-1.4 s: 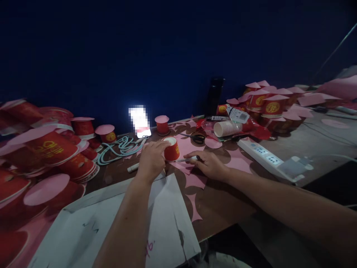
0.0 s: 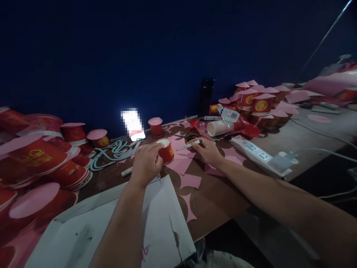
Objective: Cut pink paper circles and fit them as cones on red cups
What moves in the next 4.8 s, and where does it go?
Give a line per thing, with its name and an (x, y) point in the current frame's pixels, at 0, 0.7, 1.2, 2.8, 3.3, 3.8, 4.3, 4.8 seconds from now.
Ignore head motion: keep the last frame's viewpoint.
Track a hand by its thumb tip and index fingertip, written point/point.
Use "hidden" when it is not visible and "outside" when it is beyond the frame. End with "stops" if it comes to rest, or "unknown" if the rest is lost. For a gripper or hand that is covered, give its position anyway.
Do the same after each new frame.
red paper cup: (165, 151) (129, 143) (126, 152) (142, 150) (144, 147) (145, 148) (123, 150) (92, 162)
slim white pen: (189, 145) (190, 145) (189, 146) (173, 131) stops
left hand: (159, 156)/(165, 146) (127, 148)/(126, 144) (123, 149)/(123, 149) (138, 148)/(136, 146) (139, 150)/(137, 144) (152, 153)/(139, 140) (134, 149)/(113, 145) (92, 156)/(87, 161)
right hand: (192, 142)/(189, 143) (193, 141)/(190, 142) (192, 143)/(189, 143) (174, 137)/(170, 132) (143, 160)/(141, 139) (146, 160)/(143, 141) (150, 158)/(145, 147) (142, 164)/(136, 160)

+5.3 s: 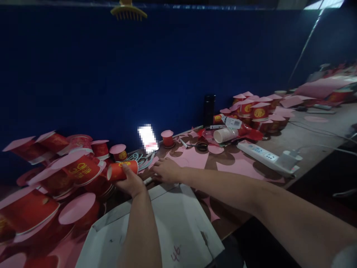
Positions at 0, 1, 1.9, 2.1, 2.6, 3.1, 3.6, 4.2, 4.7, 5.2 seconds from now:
red paper cup: (123, 170) (145, 160) (159, 158) (159, 157) (167, 152) (174, 147) (156, 150) (154, 149) (157, 148) (175, 146)
slim white pen: (184, 143) (184, 143) (181, 138) (186, 131) (181, 148) (188, 141) (181, 140) (180, 146) (184, 146) (190, 141)
thick whitish marker: (148, 180) (176, 154) (182, 161) stops
left hand: (124, 166)/(117, 171) (154, 157)/(138, 156) (167, 159)/(156, 153) (166, 158)/(155, 151) unknown
right hand: (153, 179)/(153, 172) (176, 155)/(175, 153) (182, 142)/(184, 142) (183, 138)/(181, 139) (174, 154)/(171, 146) (180, 142)/(180, 146) (182, 141)/(177, 137) (182, 145)/(174, 140) (180, 147)/(179, 140) (183, 138)/(182, 137)

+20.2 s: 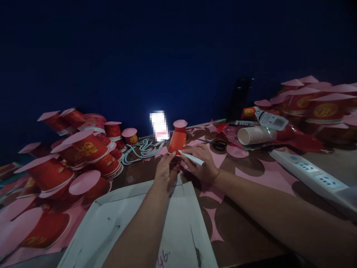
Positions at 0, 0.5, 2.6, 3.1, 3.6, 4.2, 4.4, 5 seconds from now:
red paper cup: (177, 143) (177, 143) (176, 143) (176, 144) (172, 143) (171, 140) stops

